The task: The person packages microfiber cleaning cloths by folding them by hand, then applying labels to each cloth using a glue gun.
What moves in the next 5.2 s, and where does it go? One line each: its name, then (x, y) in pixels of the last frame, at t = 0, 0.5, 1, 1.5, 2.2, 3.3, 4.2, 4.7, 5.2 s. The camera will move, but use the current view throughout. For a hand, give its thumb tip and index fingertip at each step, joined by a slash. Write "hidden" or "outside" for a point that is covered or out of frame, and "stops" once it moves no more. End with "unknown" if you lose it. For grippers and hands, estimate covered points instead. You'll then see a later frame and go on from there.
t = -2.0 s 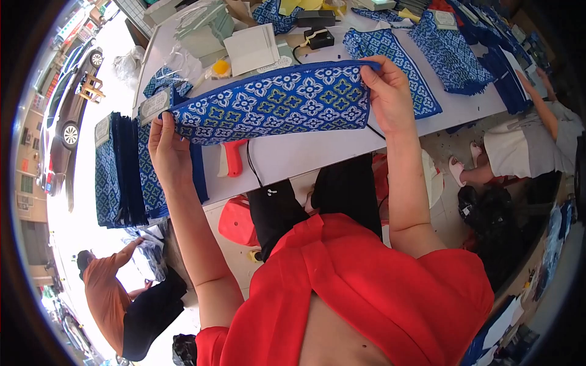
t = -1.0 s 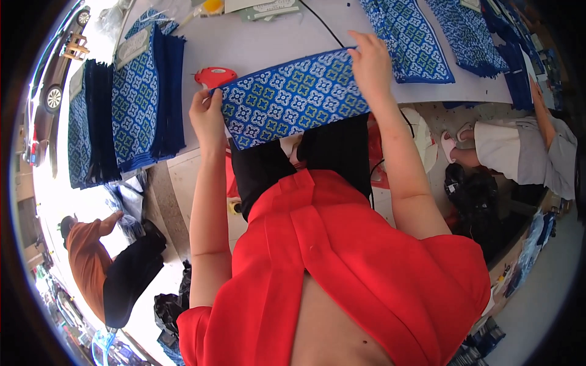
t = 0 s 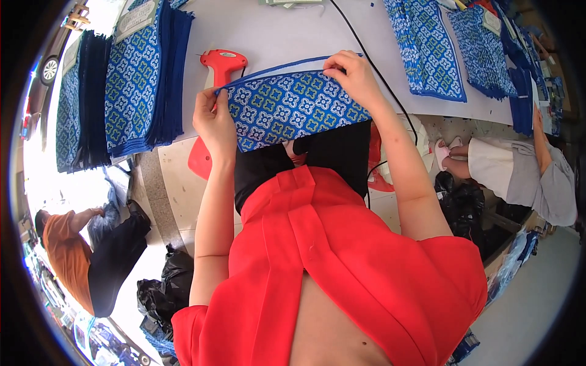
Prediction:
blue patterned cleaning cloth: (295, 105) (289, 105) (277, 101) (275, 91) (272, 138) (333, 102) (299, 69) (297, 70) (298, 74)
left hand: (225, 91)/(223, 92) (211, 95)/(211, 96) (190, 105)/(189, 102) (162, 110)/(164, 106) (275, 93)/(268, 67) (264, 26)/(240, 28) (354, 129)/(346, 91) (331, 133)/(345, 110) outside
right hand: (331, 70)/(329, 66) (355, 74)/(351, 63) (331, 68)/(336, 60) (361, 63)/(361, 52) (306, 94)/(300, 30) (396, 23)/(394, 20) (319, 14)/(321, 13) stops

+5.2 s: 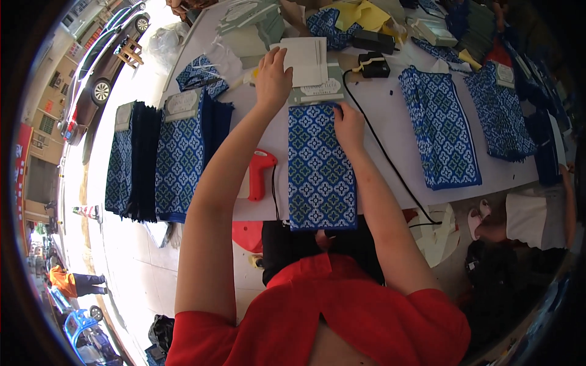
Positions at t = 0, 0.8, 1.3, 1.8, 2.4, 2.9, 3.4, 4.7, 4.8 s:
gray-green cleaning cloth label card: hidden (298, 70) (308, 74) (306, 93) (306, 107) (308, 113) (308, 114) (314, 100) (315, 99)
left hand: (291, 68)/(288, 51) (298, 79)/(299, 72) (298, 66)/(295, 63) (319, 81)/(311, 88) (318, 108)/(314, 91) (321, 113)/(313, 100) (320, 114)/(313, 102) (298, 89)/(291, 86) (286, 85)/(285, 89)
right hand: (335, 108)/(337, 105) (333, 109)/(333, 103) (324, 104)/(324, 99) (331, 101)/(333, 96) (330, 98)/(329, 96) (332, 93)/(325, 97) (334, 93)/(329, 97) (327, 112)/(327, 105) (331, 110)/(330, 103)

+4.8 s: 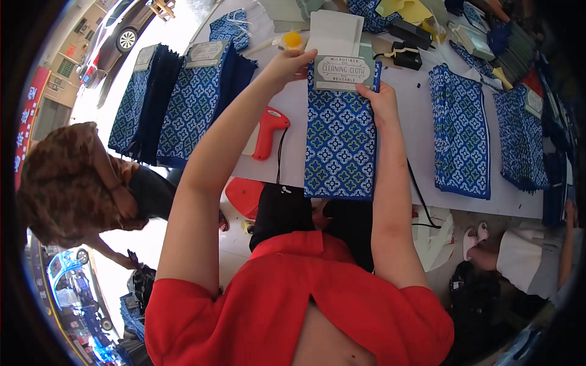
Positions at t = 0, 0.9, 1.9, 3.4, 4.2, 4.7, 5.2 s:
blue patterned cleaning cloth: (341, 135) (338, 137) (339, 138) (346, 143) (347, 159) (347, 172) (357, 168)
gray-green cleaning cloth label card: (343, 72) (342, 77) (340, 75) (354, 71) (362, 82) (358, 117) (372, 121)
left hand: (318, 52)/(315, 57) (323, 69)/(318, 65) (324, 76)/(323, 71) (327, 89)/(330, 77) (296, 94)/(311, 89) (317, 139)/(320, 127) (271, 138)/(257, 123)
right hand: (357, 86)/(357, 80) (355, 90)/(355, 83) (376, 63)/(368, 65) (390, 100)/(390, 96) (412, 123)/(414, 106) (399, 151)/(398, 136) (395, 152)/(396, 148)

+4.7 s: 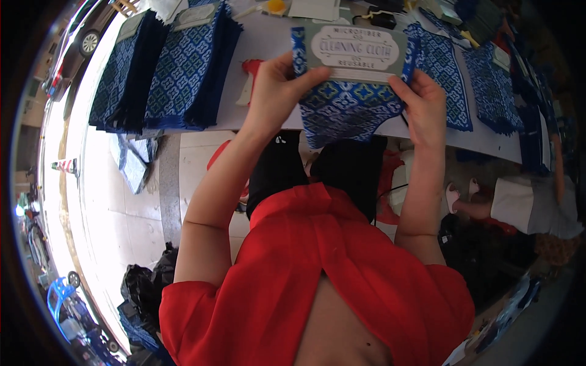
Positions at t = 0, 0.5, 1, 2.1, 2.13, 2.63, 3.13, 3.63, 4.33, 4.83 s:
blue patterned cleaning cloth: (348, 101) (351, 106) (335, 91) (321, 87) (319, 87) (293, 96) (292, 103) (326, 104) (344, 134) (337, 118)
gray-green cleaning cloth label card: (354, 51) (361, 63) (336, 55) (328, 59) (326, 58) (304, 75) (308, 77) (329, 66) (340, 129) (349, 82)
red tagging gun: (251, 75) (258, 73) (319, 115) (316, 114) (315, 114) (306, 114) (311, 113) (226, 92) (240, 144) (290, 84)
left hand: (320, 70)/(319, 63) (260, 92)/(245, 80) (339, 128)/(336, 123) (334, 130)/(331, 122) (333, 130)/(330, 122) (332, 127)/(330, 121) (332, 127)/(326, 116) (274, 90)/(257, 72) (297, 134)/(282, 120) (322, 95)/(313, 72)
right hand: (392, 78)/(389, 68) (385, 88)/(385, 85) (367, 81)/(366, 83) (359, 83)/(361, 89) (359, 83)/(361, 89) (344, 94)/(346, 95) (346, 92)/(347, 96) (367, 82)/(367, 81) (378, 120)/(382, 106) (342, 93)/(340, 70)

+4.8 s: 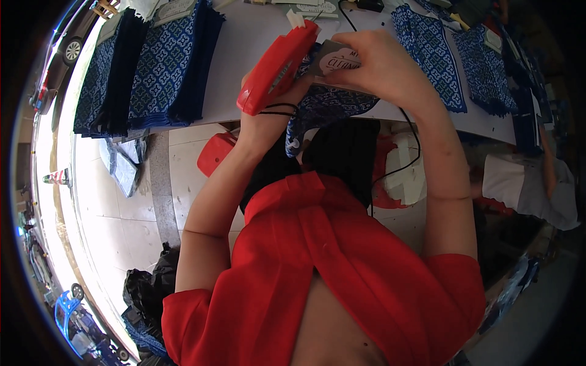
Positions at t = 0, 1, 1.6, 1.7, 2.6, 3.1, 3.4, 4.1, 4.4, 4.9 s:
blue patterned cleaning cloth: (330, 102) (337, 100) (333, 99) (332, 101) (271, 104) (266, 117) (273, 112) (309, 150) (270, 134) (164, 77)
gray-green cleaning cloth label card: (341, 64) (345, 63) (332, 57) (330, 60) (316, 129) (326, 130) (320, 119) (319, 114) (273, 111) outside
red tagging gun: (277, 69) (286, 103) (287, 103) (284, 106) (274, 157) (273, 160) (282, 151) (246, 196) (169, 215) (118, 255)
left hand: (312, 78)/(302, 55) (306, 119)/(300, 106) (299, 114)/(295, 110) (298, 113)/(293, 111) (300, 136)/(283, 115) (298, 132)/(286, 123) (301, 138)/(293, 128) (285, 141)/(264, 137) (238, 133)/(219, 135) (126, 221)/(123, 224)
right hand: (333, 76)/(331, 52) (331, 60)/(337, 54) (329, 57)/(337, 44) (329, 60)/(333, 44) (323, 125)/(307, 113) (326, 127)/(311, 118) (325, 118)/(316, 110) (311, 127)/(309, 126) (301, 106)/(292, 96) outside

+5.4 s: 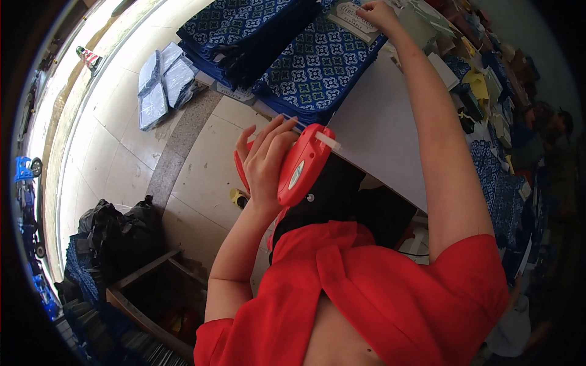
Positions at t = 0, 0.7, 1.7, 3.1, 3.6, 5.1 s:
red tagging gun: (304, 165) (261, 153) (393, 117) stops
bunch of blue patterned cloths: (485, 174) (485, 174) (470, 185) (533, 226) (544, 254) (434, 159)
left hand: (302, 149)/(295, 132) (268, 133)/(262, 127) (443, 151)/(438, 132) (537, 201)/(542, 190) (544, 207)/(551, 184) (415, 193)/(421, 176)
right hand: (357, 9)/(360, 9) (304, 53)/(306, 30) (481, 181)/(479, 184) (529, 216)/(531, 209) (534, 228)/(549, 212) (443, 139)/(442, 138)

